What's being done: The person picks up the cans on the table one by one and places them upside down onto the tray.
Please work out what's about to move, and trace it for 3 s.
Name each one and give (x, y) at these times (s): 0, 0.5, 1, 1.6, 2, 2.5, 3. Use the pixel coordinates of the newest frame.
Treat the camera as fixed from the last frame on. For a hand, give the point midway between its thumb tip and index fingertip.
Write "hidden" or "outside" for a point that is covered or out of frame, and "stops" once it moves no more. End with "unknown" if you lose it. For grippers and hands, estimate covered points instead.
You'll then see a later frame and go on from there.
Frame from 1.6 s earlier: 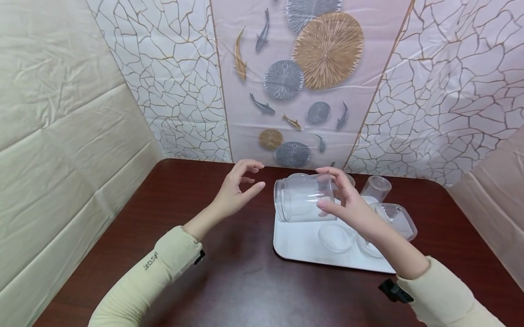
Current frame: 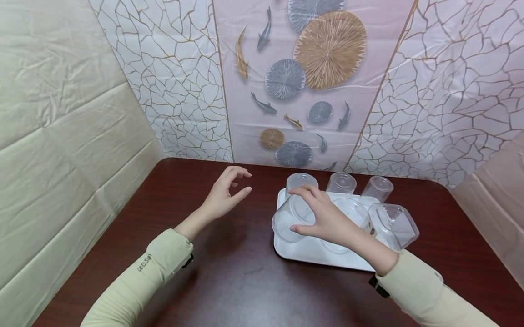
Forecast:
large clear plastic jar: (296, 216) (298, 218) (298, 223) stops
left hand: (256, 182) (254, 184) (250, 187) (249, 190) stops
right hand: (294, 209) (296, 210) (294, 215) (293, 221) (293, 220) (298, 214) (310, 216)

